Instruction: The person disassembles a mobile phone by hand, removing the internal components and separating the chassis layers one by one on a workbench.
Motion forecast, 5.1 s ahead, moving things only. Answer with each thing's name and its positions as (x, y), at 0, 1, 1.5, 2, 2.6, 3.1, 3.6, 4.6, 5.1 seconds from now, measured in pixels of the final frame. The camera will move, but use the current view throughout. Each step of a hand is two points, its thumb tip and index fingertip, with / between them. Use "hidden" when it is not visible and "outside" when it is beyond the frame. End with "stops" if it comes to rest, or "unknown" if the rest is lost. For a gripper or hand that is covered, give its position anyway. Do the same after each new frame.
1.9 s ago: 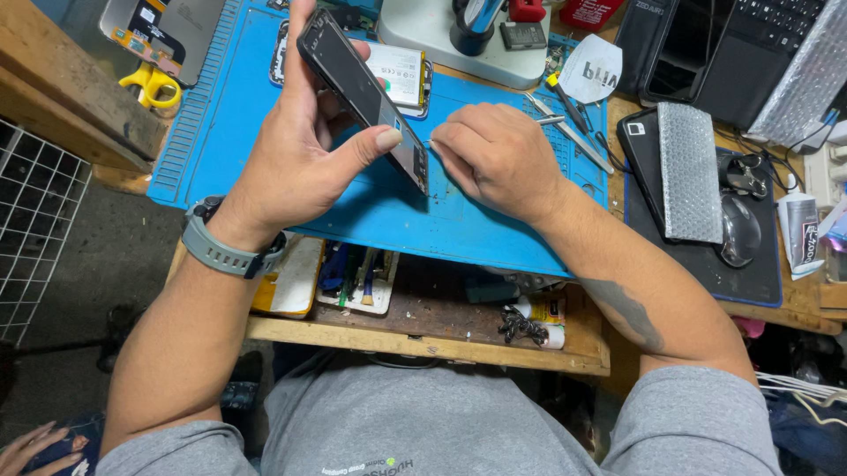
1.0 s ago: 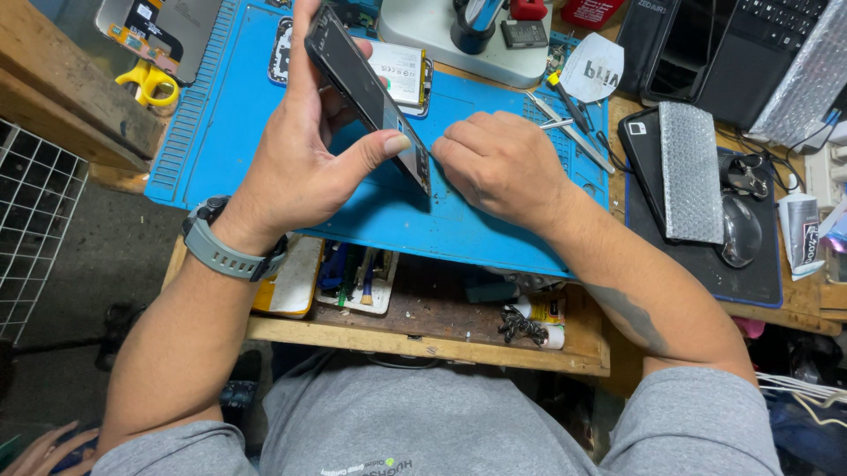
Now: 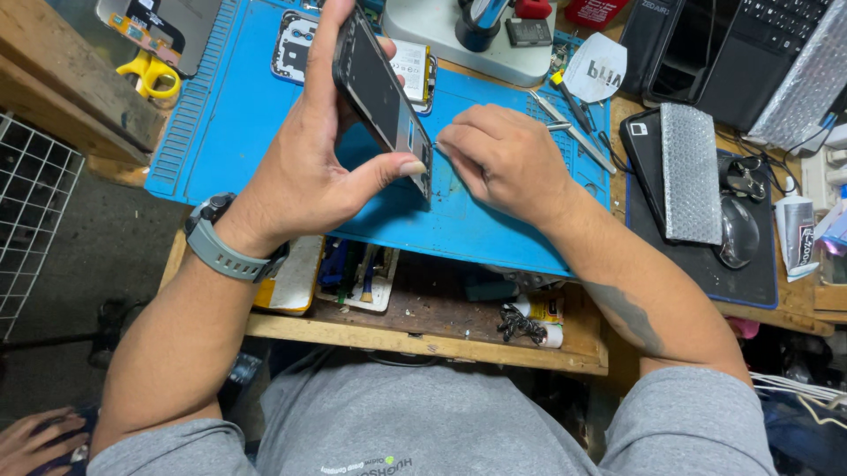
black phone chassis frame: (384, 103) (395, 124) stops
slim metal scraping tool: (555, 127) (551, 140) (558, 134) (558, 138) (561, 150) (558, 136) (555, 149) (560, 163) (564, 166)
left hand: (417, 171)/(334, 5) (431, 210)/(348, 41) (431, 211)/(354, 41) (432, 210)/(350, 58) (433, 208)/(356, 40) (432, 209)/(353, 46) stops
right hand: (440, 151)/(447, 142) (440, 175)/(444, 165) (440, 153)/(448, 143) (442, 153)/(445, 144) (441, 186)/(444, 173) (443, 153)/(446, 144) (447, 186)/(447, 175) (447, 184)/(447, 171) (445, 191)/(445, 178)

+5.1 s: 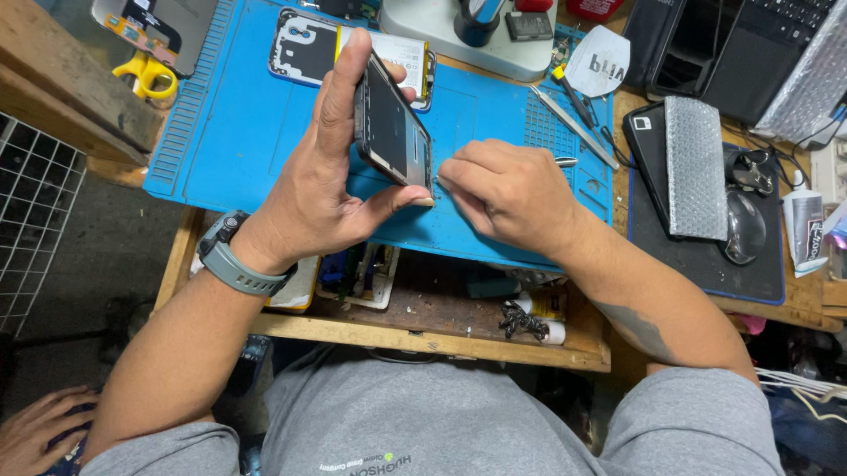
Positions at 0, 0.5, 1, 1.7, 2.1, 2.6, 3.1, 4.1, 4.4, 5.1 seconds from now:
black phone chassis frame: (394, 127) (395, 127) (394, 139) (398, 143) (398, 144) (396, 146) (401, 160) (398, 155) stops
slim metal scraping tool: (565, 161) (564, 165) (567, 140) (563, 134) (563, 136) (566, 148) hidden hidden (557, 146) (557, 145)
left hand: (433, 209)/(354, 42) (434, 204)/(354, 39) (431, 208)/(357, 81) (435, 208)/(368, 107) (436, 211)/(370, 110) (433, 211)/(388, 95) (431, 211)/(388, 153) (427, 204)/(393, 130) stops
right hand: (446, 187)/(445, 174) (449, 188)/(444, 175) (451, 157)/(454, 145) (450, 139)/(447, 124) (447, 140)/(447, 124) (447, 166)/(445, 151) (447, 160)/(450, 147) (438, 162)/(444, 157) (439, 160)/(444, 154) (438, 155)/(443, 147)

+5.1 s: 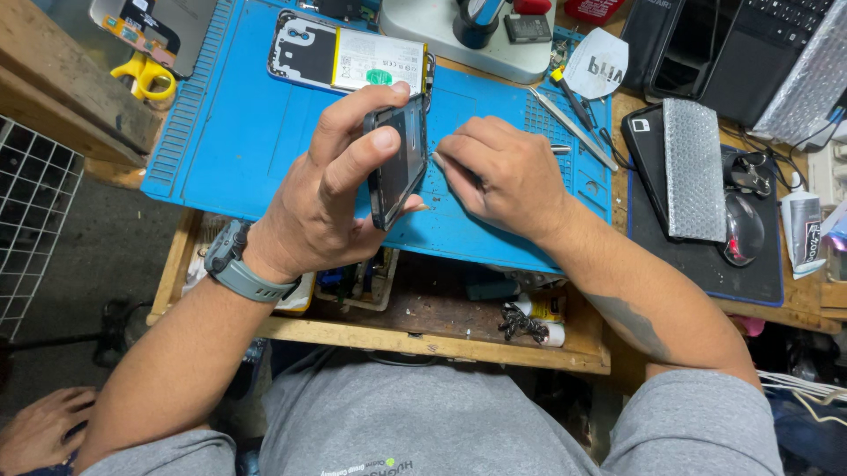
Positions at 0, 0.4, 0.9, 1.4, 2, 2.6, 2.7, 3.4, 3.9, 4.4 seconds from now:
black phone chassis frame: (400, 159) (403, 161) (397, 156) (415, 187) (395, 150) (410, 159) (415, 169) (422, 204) stops
slim metal scraping tool: (559, 149) (558, 152) (555, 152) (563, 155) (561, 147) (561, 147) (561, 145) (559, 132) (559, 135) (561, 146)
left hand: (428, 207)/(394, 139) (428, 207)/(406, 138) (426, 201)/(395, 129) (413, 215)/(428, 231) (421, 201)/(386, 116) (431, 211)/(408, 162) (424, 207)/(430, 197) (422, 251)/(448, 259) (443, 288)/(451, 264) (439, 285)/(443, 258)

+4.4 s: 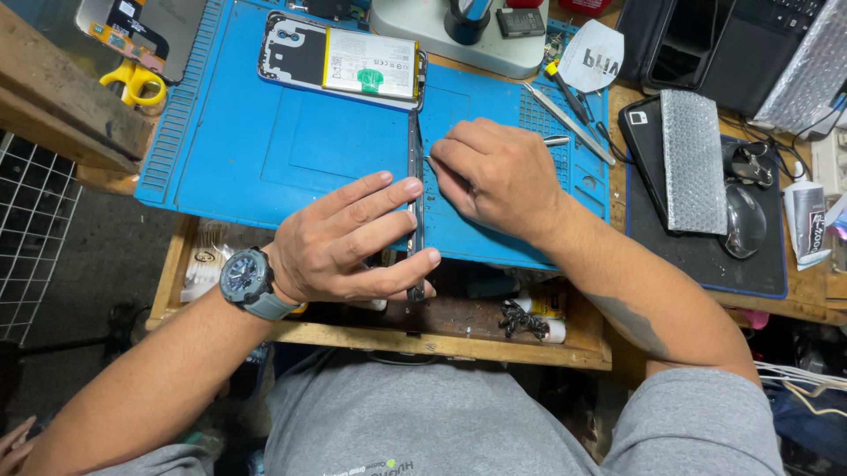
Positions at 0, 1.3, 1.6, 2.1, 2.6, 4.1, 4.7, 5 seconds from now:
black phone chassis frame: (416, 205) (426, 146) (426, 145) (427, 146) (427, 145) (423, 153) (422, 154) (425, 147)
slim metal scraping tool: (556, 140) (562, 111) (566, 110) (568, 110) (570, 111) (566, 159) (563, 212) (570, 124)
left hand: (433, 285)/(436, 258) (436, 242)/(433, 186) stops
right hand: (435, 164)/(437, 154) (447, 120)/(455, 111) (450, 116)/(458, 110) (451, 114)/(458, 109) (449, 128)/(454, 120) (449, 187)/(447, 170) (449, 246)/(446, 234) (457, 131)/(460, 119)

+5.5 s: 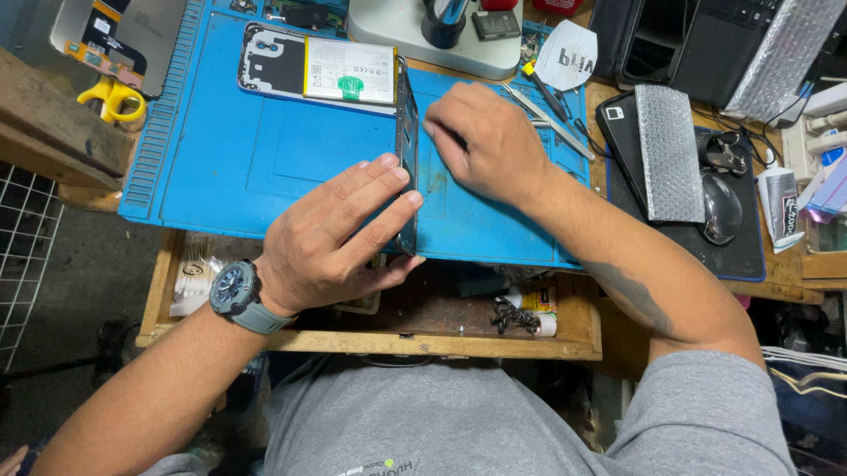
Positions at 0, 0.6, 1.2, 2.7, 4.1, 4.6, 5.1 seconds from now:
black phone chassis frame: (408, 151) (408, 147) (407, 147) (405, 154) (401, 134) (378, 117) (370, 118)
slim metal scraping tool: (540, 124) (544, 124) (535, 208) (542, 221) (481, 65) (523, 134) (517, 151)
left hand: (414, 247)/(418, 194) (414, 245)/(419, 193) (412, 244)/(416, 191) (416, 245)/(410, 193) (369, 89)/(380, 26) (348, 39)/outside (337, 35)/outside
right hand: (428, 131)/(433, 122) (429, 130)/(435, 121) (436, 248)/(428, 235) (437, 247)/(431, 234) (439, 74)/(431, 39) (414, 149)/(418, 135) (415, 190)/(409, 179)

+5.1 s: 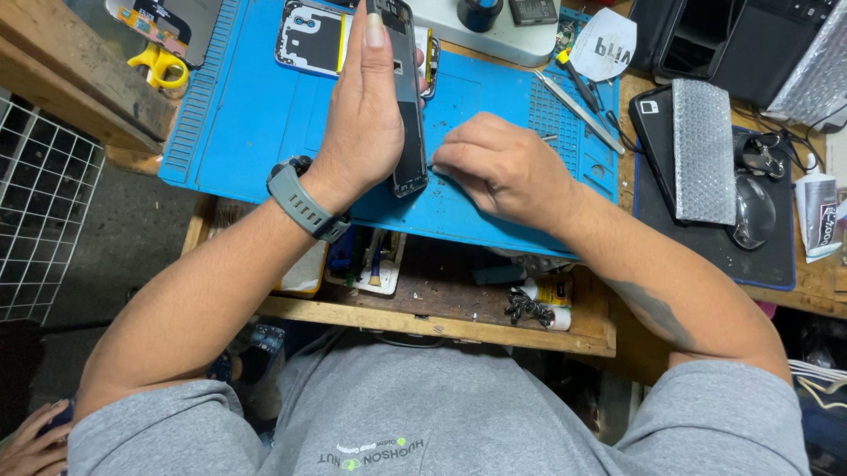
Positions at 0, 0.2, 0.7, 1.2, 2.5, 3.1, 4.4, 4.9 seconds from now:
black phone chassis frame: (405, 95) (406, 99) (379, 100) (376, 123) (382, 133) (405, 82) (400, 82) (398, 84)
slim metal scraping tool: (549, 138) (550, 153) (556, 122) (549, 138) (547, 141) (557, 123) stops
left hand: (381, 6)/outside (380, 12)/outside (387, 135)/(336, 12) (395, 185)/(344, 63) (406, 204)/(364, 104) (412, 27)/outside (402, 1)/outside outside
right hand: (442, 172)/(437, 160) (444, 190)/(441, 178) (441, 161)/(444, 152) (434, 174)/(435, 164) (435, 165)/(438, 157) (436, 148)/(442, 137) (435, 149)/(441, 141) (432, 150)/(435, 139)

